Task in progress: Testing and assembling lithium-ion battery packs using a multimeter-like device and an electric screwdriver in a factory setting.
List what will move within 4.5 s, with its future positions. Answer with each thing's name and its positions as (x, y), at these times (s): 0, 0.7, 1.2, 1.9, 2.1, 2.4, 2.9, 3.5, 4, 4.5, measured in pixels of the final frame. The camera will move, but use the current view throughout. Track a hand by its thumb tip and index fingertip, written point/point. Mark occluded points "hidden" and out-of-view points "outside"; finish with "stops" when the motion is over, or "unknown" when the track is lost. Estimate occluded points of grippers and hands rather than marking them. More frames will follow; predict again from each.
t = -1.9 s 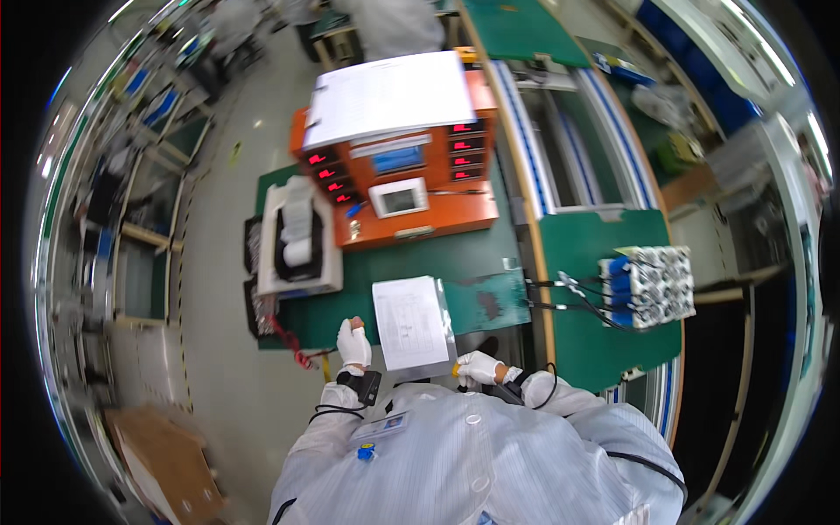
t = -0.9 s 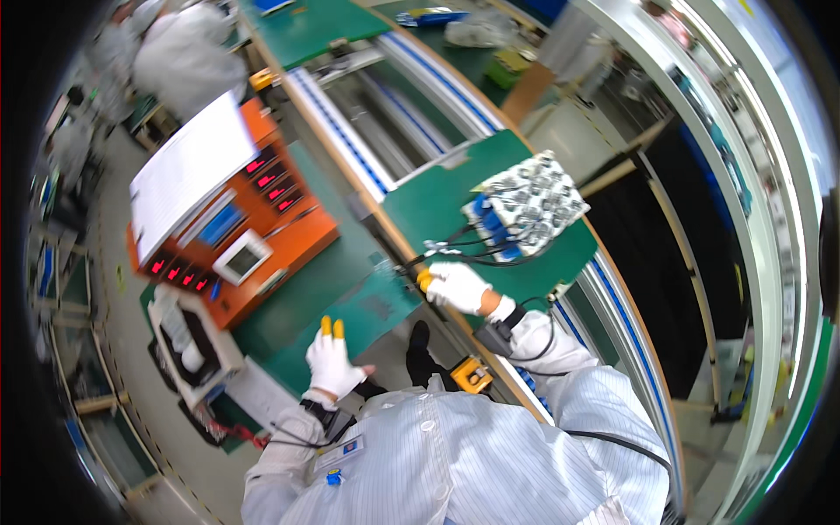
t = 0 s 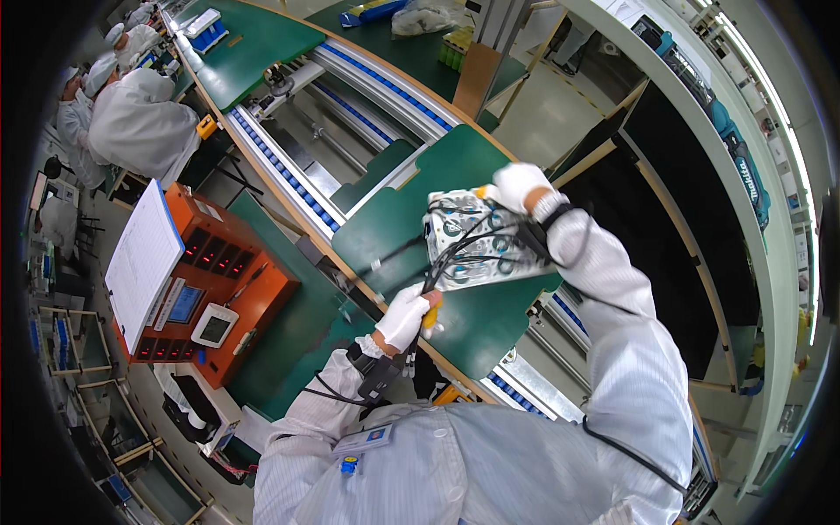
blue-cell battery pack with black cables: (486, 239) (432, 358) (311, 401) (296, 386) (284, 397) (296, 379) (290, 392) stops
left hand: (440, 295)/(440, 304) (391, 389)/(383, 370) (291, 429)/(282, 421) (261, 415)/(261, 412) (282, 431)/(290, 425) (388, 415)/(378, 409) (349, 448)/(341, 449) (228, 346)/(229, 353) (245, 326)/(246, 319) (246, 340)/(247, 330)
right hand: (488, 191)/(507, 191) (470, 325)/(468, 321) (315, 361)/(320, 359) (330, 356)/(341, 347) (441, 393)/(438, 375) (463, 394)/(451, 382) (434, 378)/(429, 363) (263, 311)/(270, 296) (244, 327)/(242, 326) (260, 326)/(259, 325)

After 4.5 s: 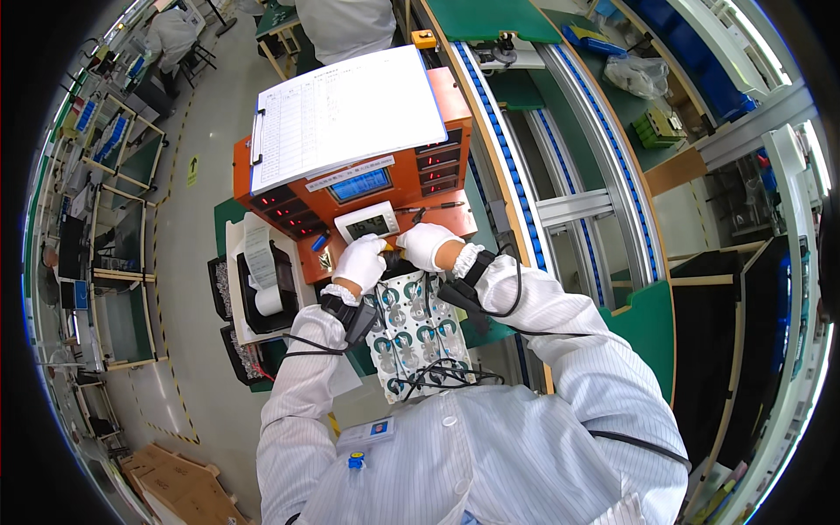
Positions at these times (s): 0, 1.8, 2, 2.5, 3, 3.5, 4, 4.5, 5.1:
left hand: (381, 258)/(386, 248) (382, 267)/(376, 263) (363, 266)/(355, 273) (369, 258)/(374, 246) (374, 263)/(373, 253) (379, 261)/(378, 255) (374, 255)/(375, 251) (374, 264)/(375, 259) (373, 264)/(373, 259)
right hand: (413, 254)/(406, 251) (430, 251)/(430, 240) (403, 257)/(400, 247) (372, 255)/(373, 252) (395, 250)/(392, 243) (399, 252)/(396, 250) (394, 263)/(393, 256) stops

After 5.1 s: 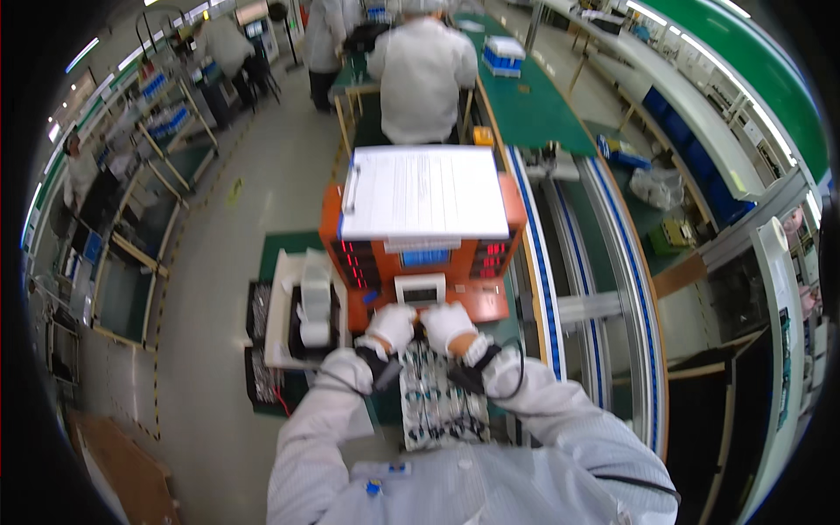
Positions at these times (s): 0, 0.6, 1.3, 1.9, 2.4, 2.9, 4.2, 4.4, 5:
left hand: (412, 325)/(413, 321) (416, 323)/(416, 316) (417, 334)/(414, 323) (348, 455)/(352, 443) (293, 484)/(295, 482) (227, 435)/(231, 439) (299, 175)/(301, 176) (324, 169)/(323, 171) (357, 167)/(357, 172)
right hand: (433, 329)/(431, 323) (430, 327)/(430, 321) (434, 331)/(435, 320) (382, 423)/(385, 410) (269, 437)/(271, 423) (252, 367)/(257, 363) (341, 209)/(345, 214) (368, 214)/(370, 221) (409, 189)/(408, 193)

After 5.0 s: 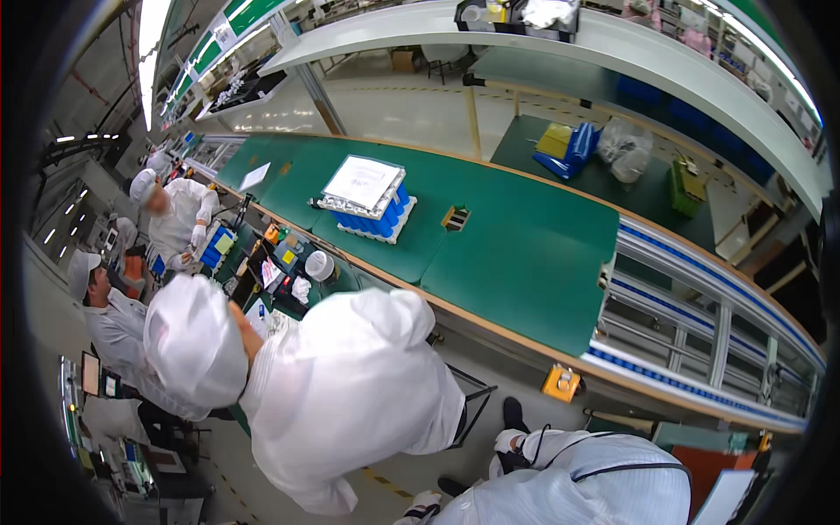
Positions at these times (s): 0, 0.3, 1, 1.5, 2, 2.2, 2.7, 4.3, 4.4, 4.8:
left hand: (441, 499)/(439, 495) (460, 480)/(451, 480) (454, 470)/(448, 467) outside outside outside outside outside outside (691, 524)/(684, 521)
right hand: (500, 451)/(499, 451) (494, 442)/(496, 441) (522, 455)/(524, 452) outside outside outside unknown

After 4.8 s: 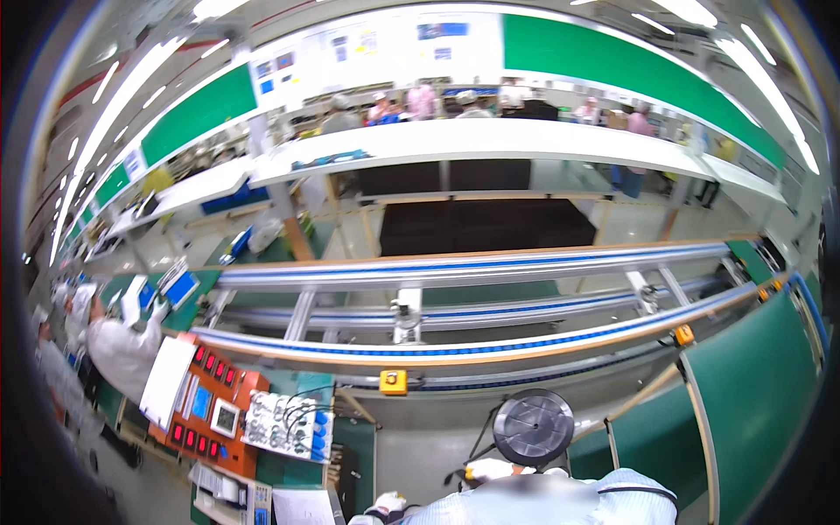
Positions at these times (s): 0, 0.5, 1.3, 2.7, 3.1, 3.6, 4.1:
left hand: (409, 502)/(401, 498) (377, 468)/(376, 462) (345, 490)/(345, 491) (361, 457)/(351, 458) (338, 479)/(325, 481) (346, 485)/(325, 482) (341, 480)/(323, 481)
right hand: (470, 472)/(466, 475) (408, 442)/(405, 444) (348, 380)/(350, 378) (360, 437)/(358, 431) (367, 419)/(359, 414) (348, 393)/(344, 390) (354, 399)/(347, 392)

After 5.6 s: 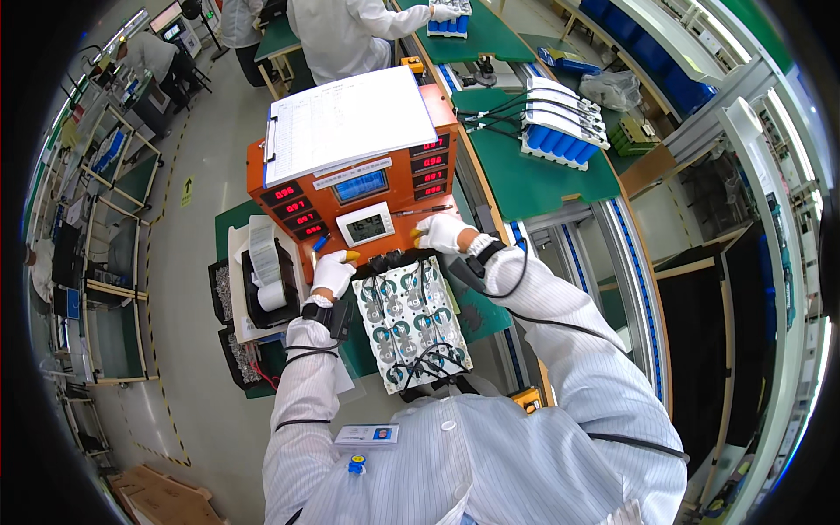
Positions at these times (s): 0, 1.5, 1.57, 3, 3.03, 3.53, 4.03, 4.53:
left hand: (353, 264)/(352, 255) (372, 264)/(375, 255) (374, 264)/(377, 254) (367, 268)/(369, 257) (366, 268)/(368, 256) (376, 262)/(374, 237) (392, 265)/(378, 245) (389, 257)/(378, 252)
right hand: (417, 245)/(416, 237) (397, 259)/(393, 251) (397, 259)/(393, 251) (393, 256)/(386, 245) (393, 256)/(386, 245) (396, 264)/(390, 243) (405, 255)/(399, 239) (403, 250)/(397, 243)

